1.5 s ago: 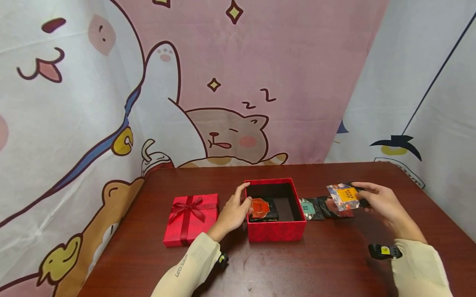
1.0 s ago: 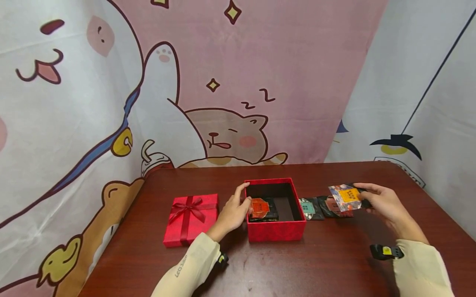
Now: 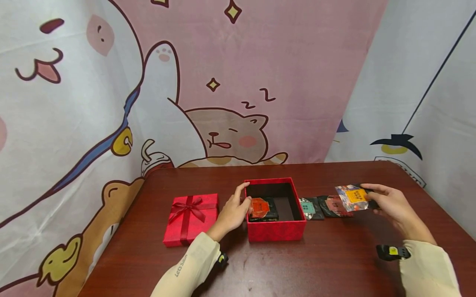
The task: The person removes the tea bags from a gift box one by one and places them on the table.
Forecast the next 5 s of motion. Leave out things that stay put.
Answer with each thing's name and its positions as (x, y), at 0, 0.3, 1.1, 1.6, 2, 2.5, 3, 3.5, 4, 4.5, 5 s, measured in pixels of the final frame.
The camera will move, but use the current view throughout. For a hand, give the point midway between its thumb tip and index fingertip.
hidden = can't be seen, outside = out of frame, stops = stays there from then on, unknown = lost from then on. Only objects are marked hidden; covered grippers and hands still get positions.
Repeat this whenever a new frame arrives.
tea bag with yellow label: (356, 197) (356, 197) (360, 199) (361, 199) (363, 199) (365, 201) (366, 202) stops
right hand: (370, 189) (371, 189) (372, 190) (376, 191) (378, 192) (380, 193) (380, 195) (382, 195) stops

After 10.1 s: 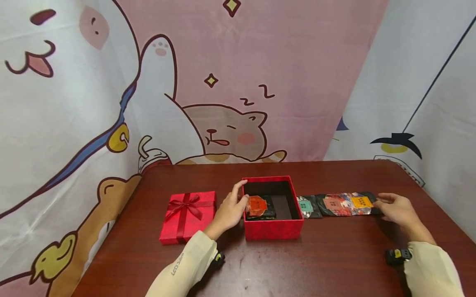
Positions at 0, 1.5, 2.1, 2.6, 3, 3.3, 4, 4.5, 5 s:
right hand: (384, 200) (377, 192) (354, 183) (330, 180) (301, 184) (286, 189) (271, 191) (269, 194) (268, 196)

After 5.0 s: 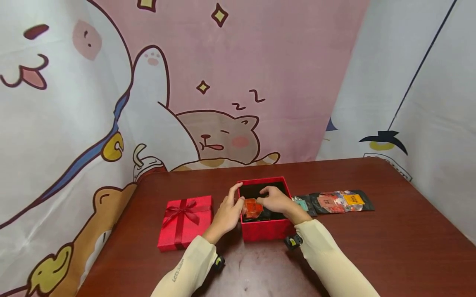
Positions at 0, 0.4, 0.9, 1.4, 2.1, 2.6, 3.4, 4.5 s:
tea bag with orange-red label: (256, 207) (255, 208) (254, 205) (252, 205) (251, 202) (253, 200) (258, 198) (271, 195)
right hand: (263, 197) (264, 196) (265, 194) (261, 200) (259, 197) (262, 194) (269, 191) (283, 187)

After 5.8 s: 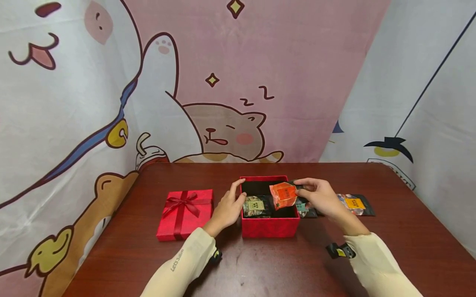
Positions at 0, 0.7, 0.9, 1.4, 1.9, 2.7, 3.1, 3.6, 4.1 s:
tea bag with orange-red label: (287, 195) (296, 196) (299, 197) (306, 197) (312, 197) (317, 203) (319, 206) (317, 207) (316, 211)
right hand: (300, 187) (310, 189) (313, 189) (320, 189) (327, 189) (331, 194) (333, 198) (331, 200) (330, 204)

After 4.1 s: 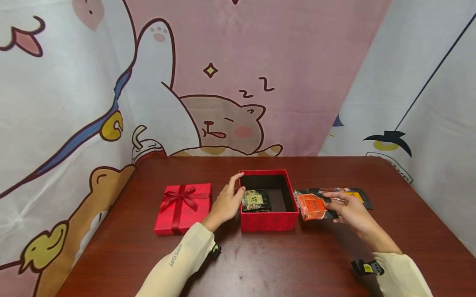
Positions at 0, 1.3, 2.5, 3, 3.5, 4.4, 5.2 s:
tea bag with orange-red label: (315, 206) (312, 216) (309, 225) stops
right hand: (329, 199) (324, 207) (320, 216) (322, 215) (325, 217) (327, 215) (324, 206)

